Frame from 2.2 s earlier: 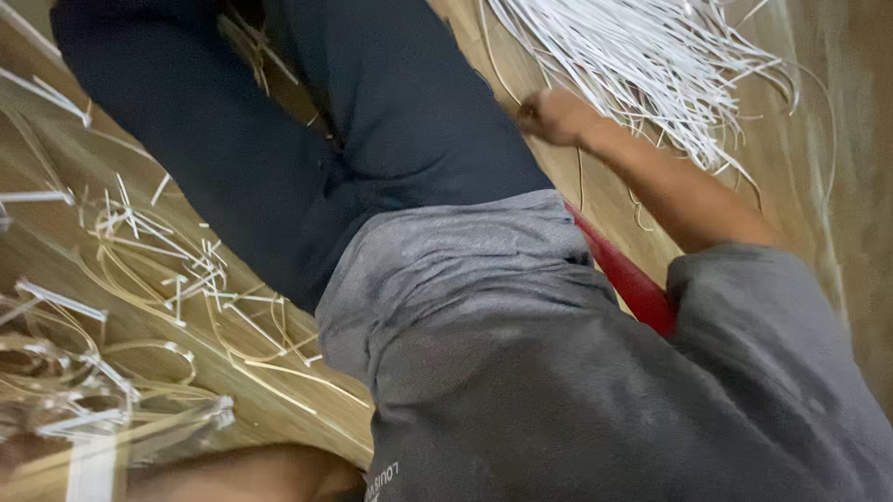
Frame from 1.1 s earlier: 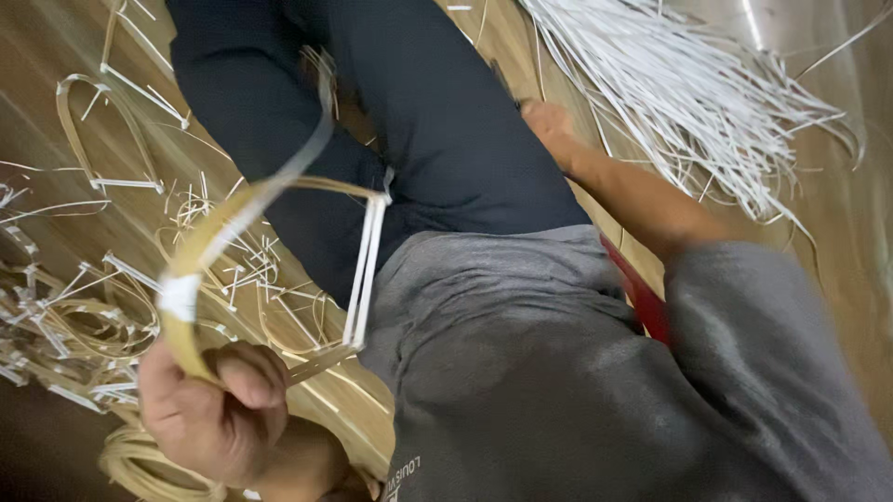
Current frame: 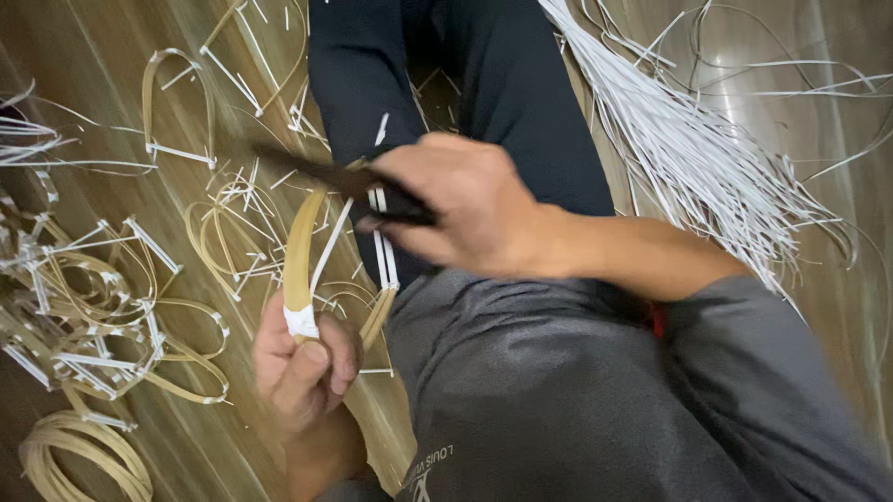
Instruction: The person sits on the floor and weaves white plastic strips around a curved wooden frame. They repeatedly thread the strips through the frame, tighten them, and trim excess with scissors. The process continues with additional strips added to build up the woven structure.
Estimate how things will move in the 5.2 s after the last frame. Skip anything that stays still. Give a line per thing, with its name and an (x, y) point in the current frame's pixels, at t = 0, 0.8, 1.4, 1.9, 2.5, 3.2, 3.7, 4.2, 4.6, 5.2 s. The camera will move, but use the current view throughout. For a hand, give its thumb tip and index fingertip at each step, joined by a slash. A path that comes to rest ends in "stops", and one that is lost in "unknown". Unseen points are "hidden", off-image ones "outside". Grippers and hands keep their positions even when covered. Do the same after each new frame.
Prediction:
curved wooden frame with white bindings: (304, 251) (277, 271) (293, 244) (194, 233) (233, 245) (256, 243) (257, 238) (254, 231) (230, 225) (186, 202)
black-handled scissors: (356, 185) (276, 210) (298, 306) (325, 297) (367, 344) (386, 349) (385, 340) (391, 321) (595, 19) (618, 135)
white plastic strip: (339, 223) (300, 261) (440, 224) (424, 233) (342, 247) (415, 290) (420, 283) (426, 277) (399, 277) (357, 200)
left hand: (306, 349)/(313, 279) (317, 336)/(295, 259) (296, 309)/(270, 281) (234, 316)/(184, 310) (270, 307)/(246, 287) (296, 313)/(279, 304) (312, 306)/(276, 295) (305, 292)/(267, 275) (256, 275)/(249, 271) (252, 283)/(259, 272)
right hand: (383, 222)/(378, 195) (314, 239)/(300, 203) (326, 322)/(325, 301) (319, 350)/(325, 319) (354, 344)/(398, 395) (368, 342)/(405, 395) (368, 326)/(403, 384) (386, 314)/(433, 364) outside/(579, 54) (579, 106)/(619, 123)

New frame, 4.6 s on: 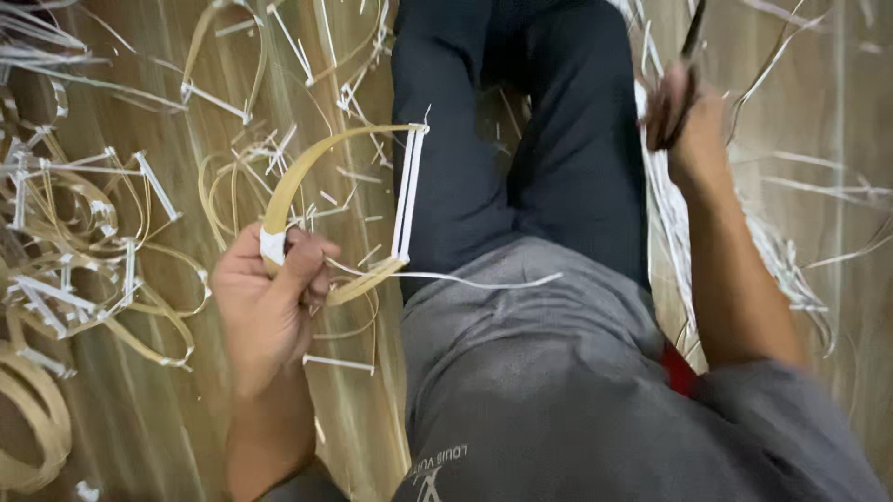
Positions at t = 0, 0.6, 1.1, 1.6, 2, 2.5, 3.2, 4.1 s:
curved wooden frame with white bindings: (296, 188) (271, 154) (396, 181) (461, 179) (459, 165) (357, 123) (429, 149) (345, 132)
black-handled scissors: (679, 84) (657, 194) (662, 203) stops
white plastic strip: (446, 279) (434, 194) (496, 142) (459, 186) (464, 184) (505, 326) (476, 303) (498, 268)
left hand: (308, 245)/(300, 239) (311, 252)/(320, 241) (445, 273)/(428, 248) (401, 249)/(406, 237) (426, 257)/(444, 259) (320, 183)/(360, 204) (395, 227)/(415, 227) (354, 228)/(354, 228)
right hand: (689, 52)/(652, 112) (628, 159)/(660, 184) (475, 176)/(444, 138) (472, 217)/(450, 235) (453, 208)/(423, 227) (430, 296)/(418, 273) (510, 322)/(480, 330) (564, 304)/(540, 295)

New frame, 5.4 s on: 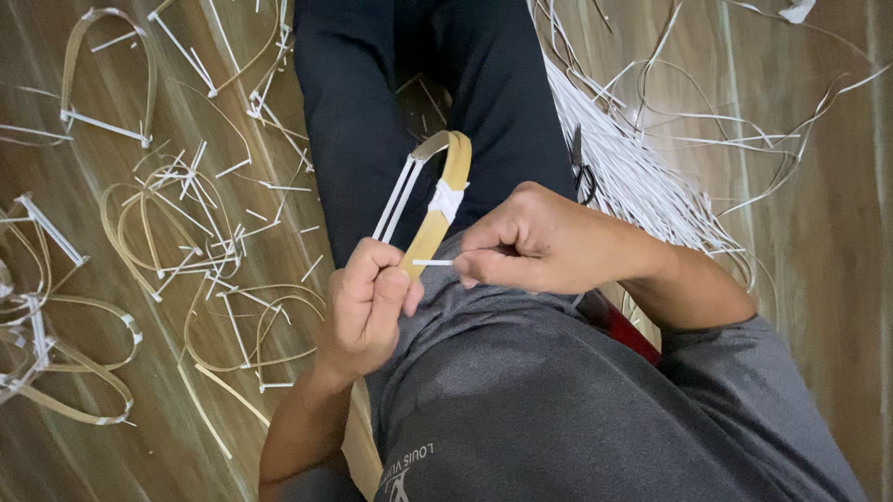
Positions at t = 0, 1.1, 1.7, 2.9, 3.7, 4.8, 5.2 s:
curved wooden frame with white bindings: (444, 199) (434, 208) (429, 199) (431, 197) (395, 142) (323, 124) (359, 150)
white plastic strip: (438, 262) (412, 270) (407, 264) (326, 233) (351, 357) (374, 204) (376, 234)
left hand: (400, 266)/(405, 271) (379, 269)/(397, 288) (376, 258)/(399, 283) (378, 258)/(401, 266) (330, 196)/(346, 215) (295, 201)/(307, 221) (322, 222)/(333, 235)
right hand: (465, 272)/(473, 288) (441, 272)/(444, 272) (436, 260)/(429, 259) (391, 257)/(374, 203) (406, 323)/(371, 308) (458, 317)/(426, 212) (410, 242)/(399, 244)

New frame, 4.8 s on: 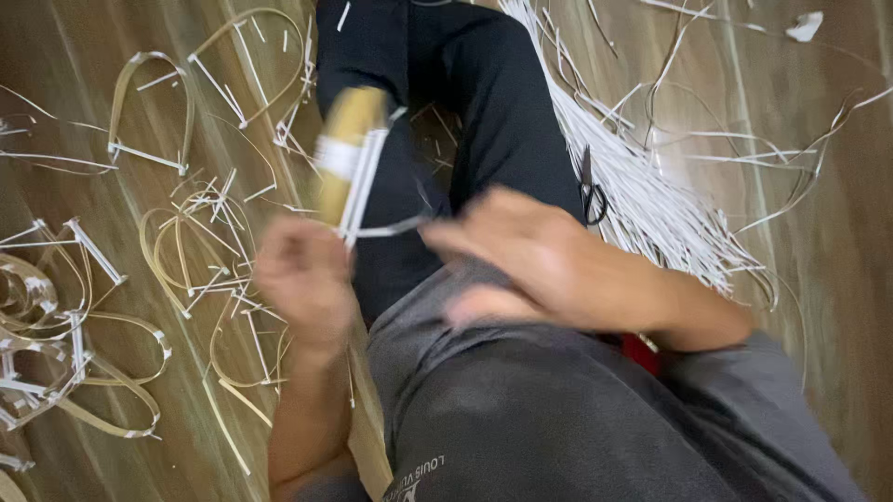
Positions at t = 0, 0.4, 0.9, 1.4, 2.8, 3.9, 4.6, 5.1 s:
curved wooden frame with white bindings: (346, 158) (377, 180) (484, 239) (422, 155) (384, 171) (450, 147) (368, 130) (368, 136)
white plastic strip: (391, 229) (392, 256) (376, 268) (254, 228) (379, 245) (338, 272) (358, 306) (322, 341)
left hand: (320, 226)/(330, 244) (343, 245)/(353, 257) (415, 295)/(438, 284) (418, 256)/(422, 244) (367, 241)/(364, 247) (442, 264)/(426, 247) (390, 244)/(387, 240) (402, 229)/(379, 209)
right hand: (467, 332)/(437, 236) (423, 262)/(413, 264) (361, 252)/(352, 244) (433, 273)/(417, 222) (402, 278)/(390, 249) (376, 293)/(346, 244) (353, 272)/(310, 229) (366, 285)/(341, 273)

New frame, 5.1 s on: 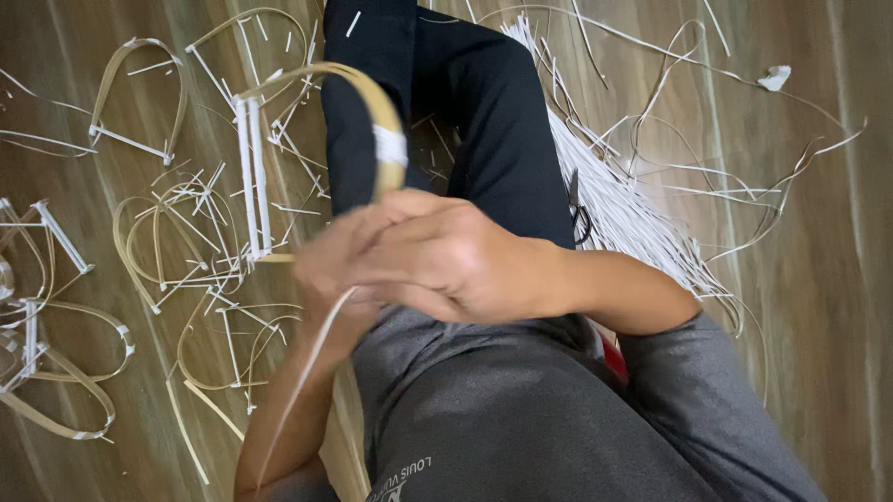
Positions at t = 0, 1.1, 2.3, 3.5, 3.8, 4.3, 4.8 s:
curved wooden frame with white bindings: (377, 146) (358, 141) (438, 157) (342, 139) (321, 302) (302, 264) (359, 284)
white plastic strip: (318, 342) (384, 230) (344, 340) (265, 180) (326, 195) (408, 204) (459, 242)
left hand: (401, 238)/(380, 217) (337, 223)/(353, 247) (424, 270)/(424, 237) (245, 208)/(240, 202) (256, 208)/(262, 200) (346, 216)/(325, 176) (395, 230)/(373, 187)
right hand: (370, 289)/(348, 275) (396, 262)/(381, 216) (390, 287)/(365, 267) (390, 249)/(386, 242) (475, 173)/(456, 166) (489, 101)/(479, 72) (412, 226)/(389, 210)

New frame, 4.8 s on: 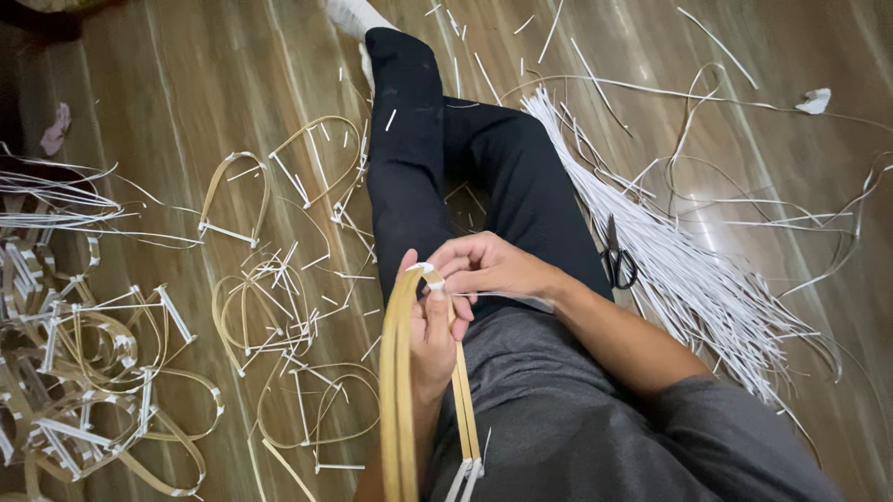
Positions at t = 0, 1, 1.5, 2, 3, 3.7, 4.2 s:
curved wooden frame with white bindings: (405, 342) (400, 365) (415, 379) (404, 381) (373, 358) (383, 361) (404, 372)
white plastic strip: (495, 296) (484, 358) (454, 314) (450, 314) (460, 310) (447, 330) (457, 317)
left hand: (434, 290)/(413, 252) (476, 353)/(469, 344) (444, 327)/(446, 332) (462, 332)/(458, 315) (454, 317)/(452, 312) (433, 295)/(427, 289) (442, 297)/(434, 287)
right hand: (450, 285)/(428, 271) (463, 295)/(440, 280) (469, 298)/(445, 276) (468, 302)/(442, 277) (468, 308)/(443, 277) (459, 306)/(433, 268) (457, 305)/(430, 266)

